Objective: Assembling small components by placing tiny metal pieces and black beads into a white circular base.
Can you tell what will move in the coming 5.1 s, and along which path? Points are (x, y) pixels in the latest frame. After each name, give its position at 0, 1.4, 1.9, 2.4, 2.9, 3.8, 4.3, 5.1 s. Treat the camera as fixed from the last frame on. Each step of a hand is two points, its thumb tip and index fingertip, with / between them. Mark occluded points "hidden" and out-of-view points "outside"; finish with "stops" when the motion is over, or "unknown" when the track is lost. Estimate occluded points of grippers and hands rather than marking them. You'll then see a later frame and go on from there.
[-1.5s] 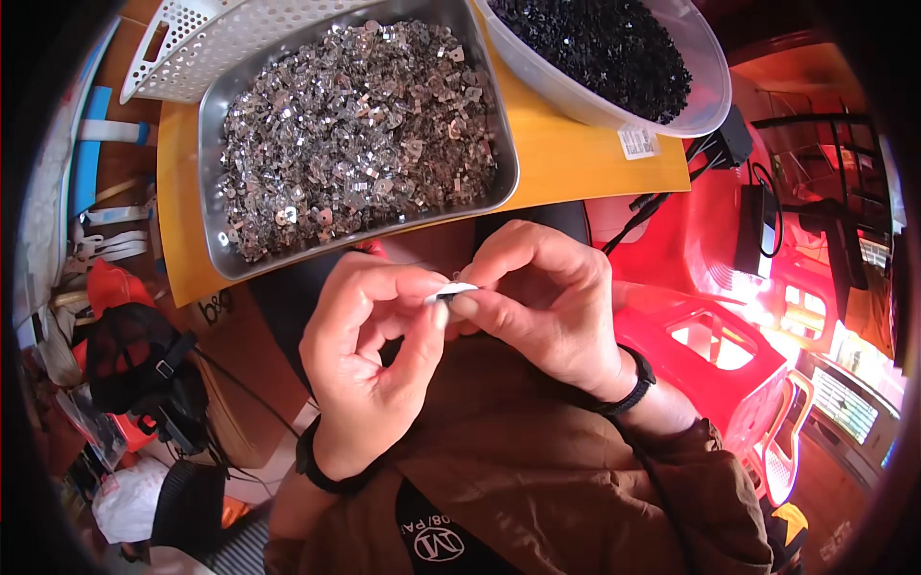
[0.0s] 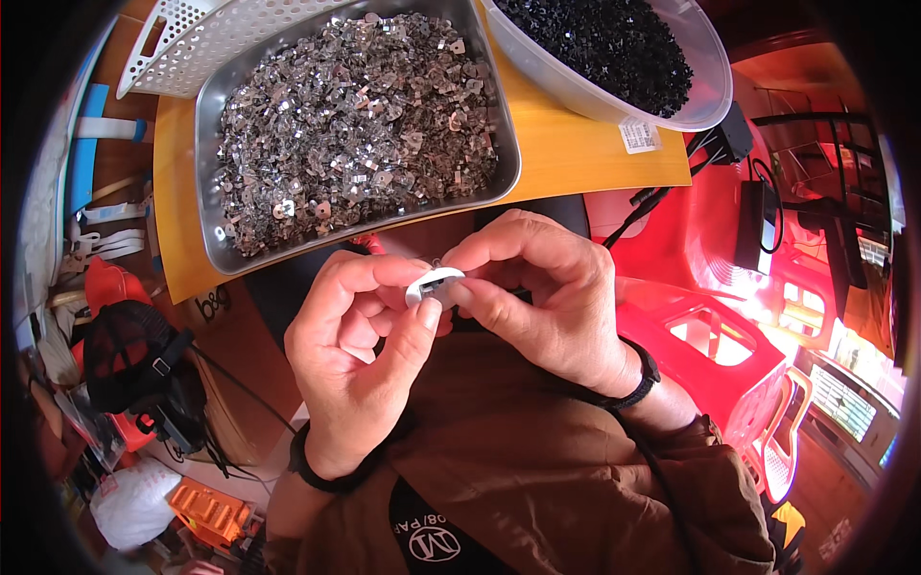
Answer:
white circular base with inserts: (436, 286) (437, 301) (447, 299) (439, 311) (429, 311) (428, 296) stops
left hand: (433, 305)/(418, 270) (430, 329)/(428, 292) (433, 328)/(432, 293) (426, 320)/(415, 304) (432, 323)/(410, 302) (411, 316)/(394, 290) (419, 325)/(408, 289) (410, 316)/(402, 282)
right hand: (460, 287)/(455, 260) (454, 301)/(457, 274) (463, 305)/(463, 277) (461, 311)/(450, 292) (455, 317)/(445, 296) (453, 305)/(440, 268) (450, 307)/(448, 278) (453, 308)/(448, 276)

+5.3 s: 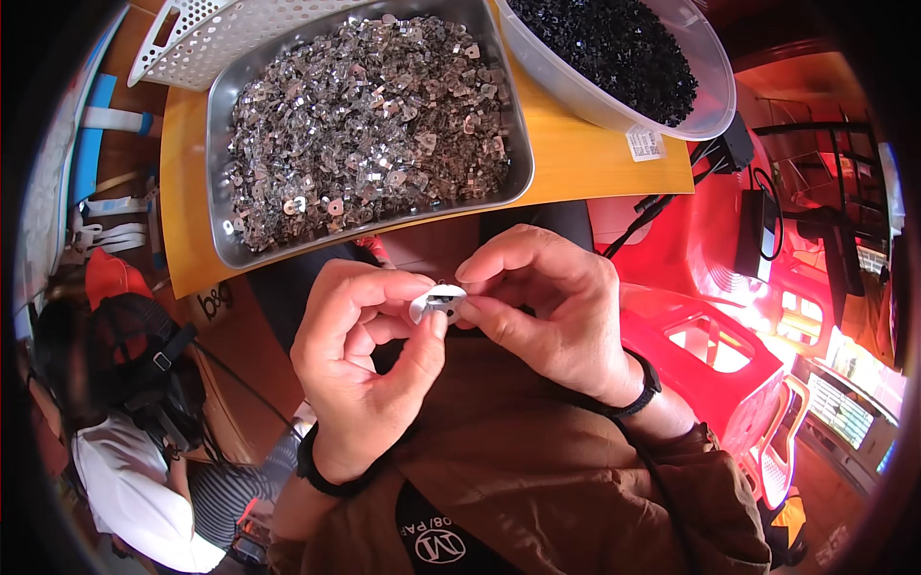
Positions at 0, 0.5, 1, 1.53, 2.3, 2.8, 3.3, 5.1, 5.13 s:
white circular base with inserts: (439, 305) (440, 315) (438, 329) hidden hidden hidden hidden hidden hidden
white circular base: hidden hidden hidden hidden hidden hidden outside (284, 260) (283, 260)
left hand: (434, 313)/(421, 282) (430, 326)/(421, 304) (422, 326)/(414, 317) (345, 342)/(326, 295) (332, 374)/(320, 338) (245, 332)/(252, 301) (241, 336)/(241, 312) (258, 283)/(284, 235) (256, 283)/(283, 236)
right hand: (471, 309)/(470, 279) (465, 328)/(478, 318) (464, 330)/(476, 329) unknown

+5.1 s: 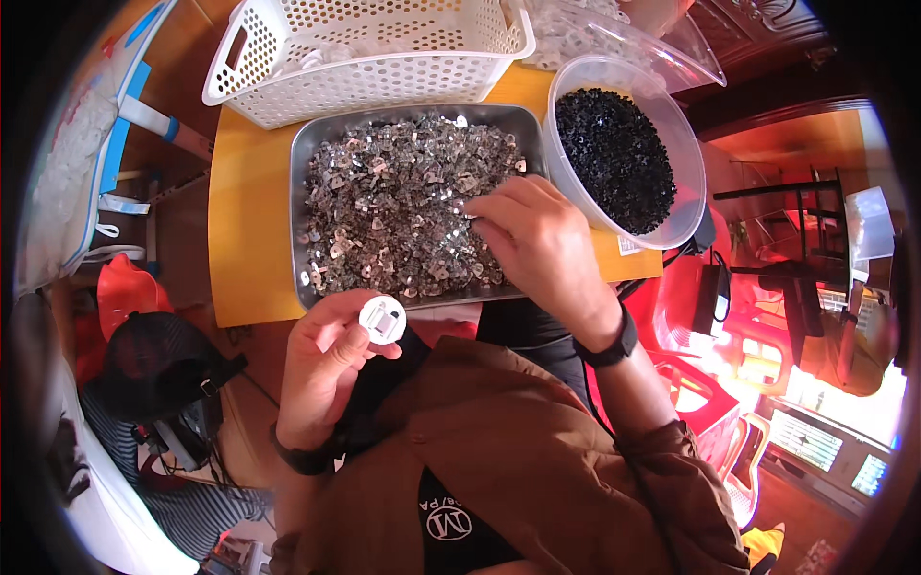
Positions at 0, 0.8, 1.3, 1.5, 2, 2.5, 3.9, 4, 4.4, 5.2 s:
white circular base: (383, 319) (401, 299) (446, 311) (454, 316) (457, 325) (461, 332) (473, 332) (475, 331) (479, 332) (474, 320)
small silver metal clip: hidden (462, 236) (477, 305) (466, 319) (485, 320) (488, 331) (476, 341) (476, 339) (478, 338) (473, 330)
left hand: (363, 335)/(378, 298) (383, 314)/(393, 265) (422, 307)/(434, 273) (432, 318)/(444, 286) (432, 323)/(450, 293) (430, 317)/(453, 293) (472, 352)/(475, 304) (475, 352)/(478, 304) (476, 349)/(481, 308) (469, 339)/(467, 309)
right hand: (490, 226)/(482, 213) (490, 237)/(484, 226) (501, 306)/(495, 289) (494, 326)/(488, 308) (511, 314)/(512, 299) (518, 326)/(527, 318) (502, 344)/(506, 330) (504, 340)/(510, 329) (497, 342)/(504, 324) (510, 350)/(492, 322)

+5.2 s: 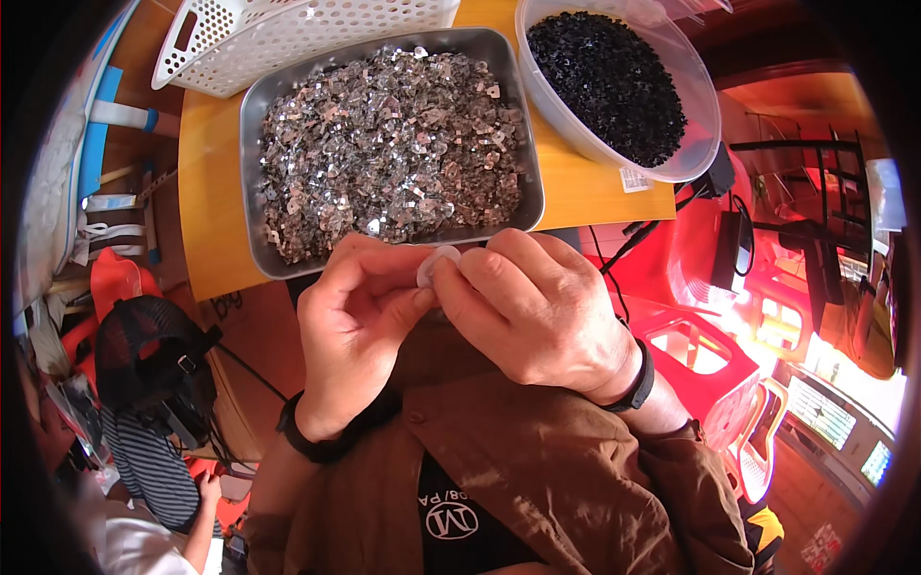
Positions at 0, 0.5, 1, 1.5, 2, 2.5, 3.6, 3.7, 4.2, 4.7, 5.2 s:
white circular base: (437, 269) (435, 275) (442, 293) (446, 294) (439, 301) (459, 297) (420, 286) (415, 274) (401, 262) (398, 262) (418, 261)
small silver metal clip: (433, 280) (431, 274) (439, 293) (445, 291) (450, 294) (456, 297) hidden hidden (399, 262) (396, 262) (416, 261)
left hand: (432, 292)/(427, 256) (420, 290)/(423, 251) (427, 299)/(426, 269) (442, 299)/(437, 269) (435, 295)/(427, 275) (429, 312)/(448, 261) (407, 302)/(407, 262) (403, 291)/(403, 253) (380, 275)/(382, 233) (381, 276)/(378, 237) (400, 277)/(400, 236)
right hand: (485, 304)/(455, 270) (446, 313)/(444, 241) (456, 317)/(461, 268) (456, 318)/(467, 266) (447, 327)/(456, 284) (461, 336)/(480, 263) (447, 326)/(442, 274) (451, 326)/(444, 266) (636, 123)/(631, 110) (625, 112)/(624, 101) (591, 107)/(589, 98)

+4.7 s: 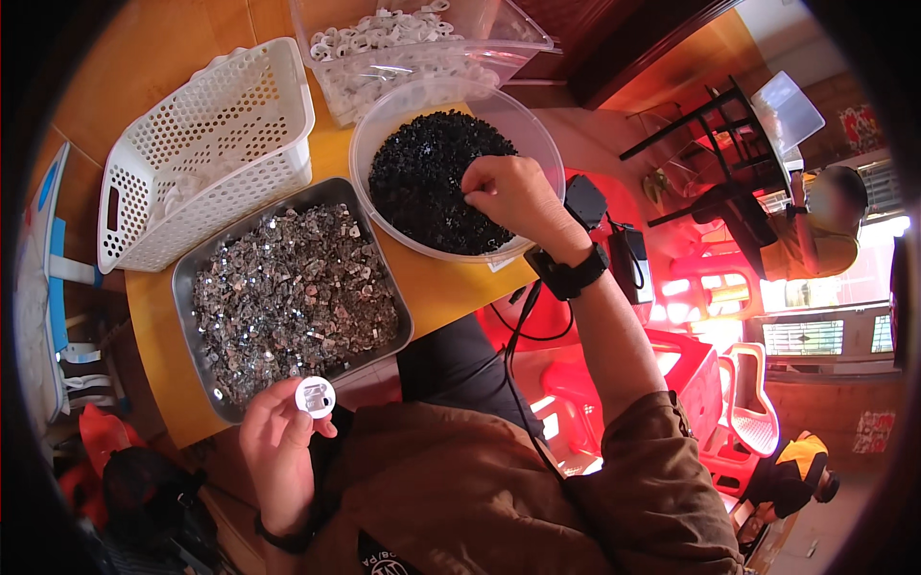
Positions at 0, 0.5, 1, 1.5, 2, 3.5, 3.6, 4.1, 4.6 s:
white circular base: (315, 397) (329, 392) (326, 387) (351, 413) (361, 428) (329, 402) (331, 403) (346, 424) (347, 410)
small silver metal clip: (314, 397) (327, 392) (324, 387) hidden hidden hidden hidden hidden (345, 409)
tiny black plastic bead: hidden hidden (456, 196) (365, 402) hidden (344, 409) (344, 412) (343, 411) (356, 391)
left hand: (305, 410)/(297, 381) (318, 408)/(311, 377) (307, 401)/(308, 365) (339, 412)/(345, 394) (355, 422)/(354, 405) (336, 409)/(325, 408) (336, 411)/(325, 410) (335, 414)/(332, 406) (343, 425)/(318, 372)
right hand: (475, 198)/(472, 188) (444, 206)/(441, 198) (467, 202)/(464, 190) (377, 403)/(372, 381) (377, 412)/(354, 403) (354, 411)/(353, 399) (353, 413)/(351, 402) (364, 408)/(359, 400) (373, 396)/(376, 388)

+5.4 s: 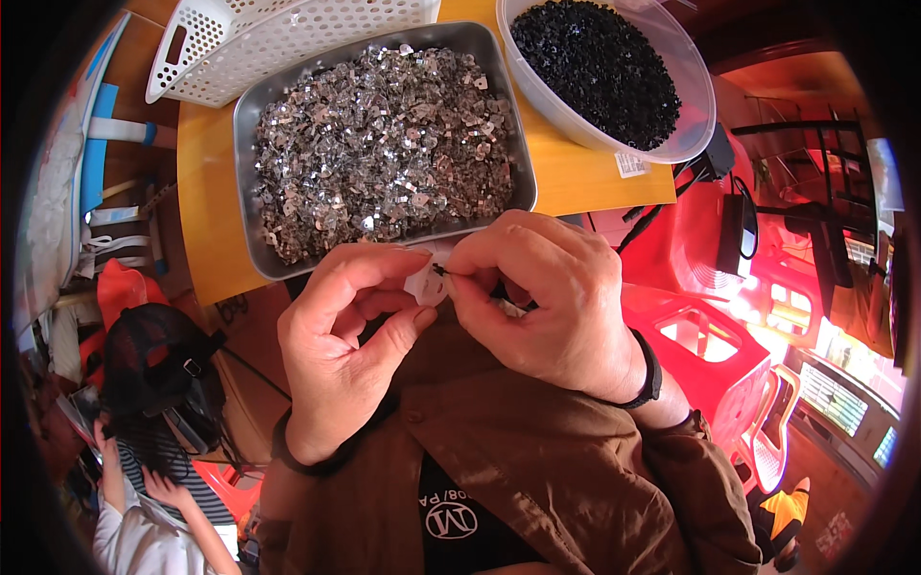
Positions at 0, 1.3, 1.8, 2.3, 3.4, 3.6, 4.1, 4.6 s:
tiny black plastic bead: (439, 269) (413, 258) (434, 273) (435, 283) (427, 277) (425, 276) (422, 272) hidden
left hand: (427, 310)/(420, 259) (396, 265)/(398, 236) (415, 283)/(420, 257) (419, 292)/(416, 272) (418, 283)/(411, 266) (412, 282)/(406, 266) (441, 302)/(421, 242) (422, 300)/(420, 257)
right hand: (467, 275)/(466, 265) (448, 278)/(454, 229) (457, 273)/(459, 251) (458, 280)/(465, 261) (442, 281)/(450, 257) (442, 280)/(447, 258) (439, 274)/(440, 248) (434, 288)/(438, 251)

